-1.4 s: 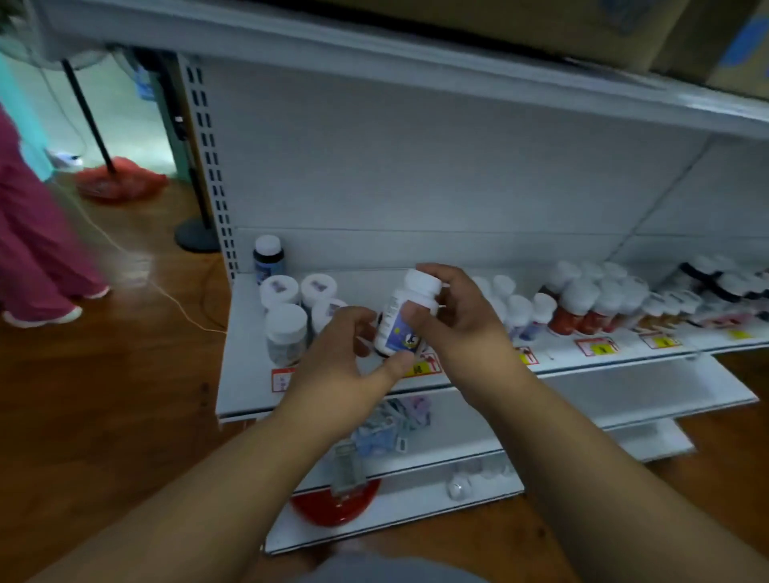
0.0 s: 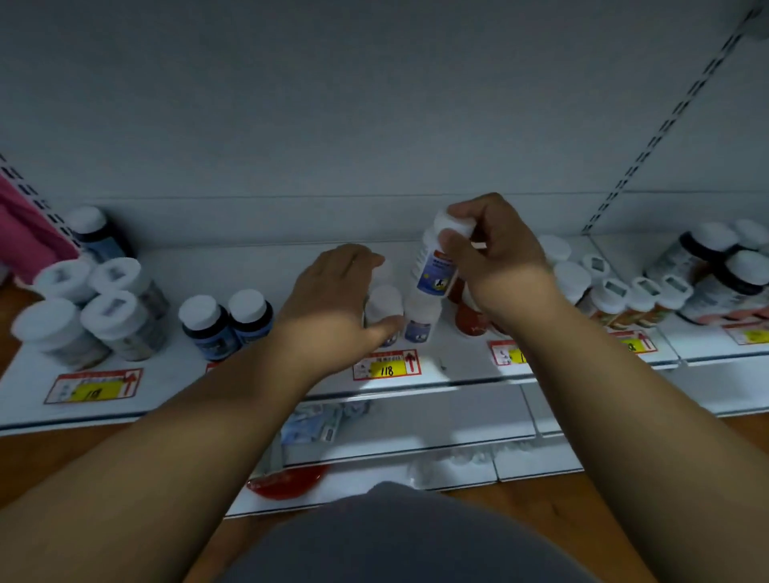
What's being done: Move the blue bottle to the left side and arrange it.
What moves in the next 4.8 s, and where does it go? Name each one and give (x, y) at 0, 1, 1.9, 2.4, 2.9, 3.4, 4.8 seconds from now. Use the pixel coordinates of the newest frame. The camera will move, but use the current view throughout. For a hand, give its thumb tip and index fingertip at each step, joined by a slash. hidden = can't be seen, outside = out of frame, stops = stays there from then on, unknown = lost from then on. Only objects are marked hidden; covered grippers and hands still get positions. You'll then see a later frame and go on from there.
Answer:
white bottle with blue-purple label: (440, 256) hidden hidden hidden hidden hidden (396, 271)
dark bottle with blue label and white cap: (99, 237) (99, 237) (99, 237) (99, 237) (94, 246) (119, 216) hidden
left hand: (402, 320)/(377, 255) (419, 315)/(374, 245) (389, 297)/(346, 232) (124, 286)/(94, 245) outside (35, 288)/(32, 236) (256, 335)/(249, 283)
right hand: (445, 229)/(453, 216) (402, 272)/(414, 259) (385, 221)/(400, 212) (127, 221)/(138, 213) (61, 233)/(74, 220) (102, 185)/(95, 167) (259, 317)/(256, 281)

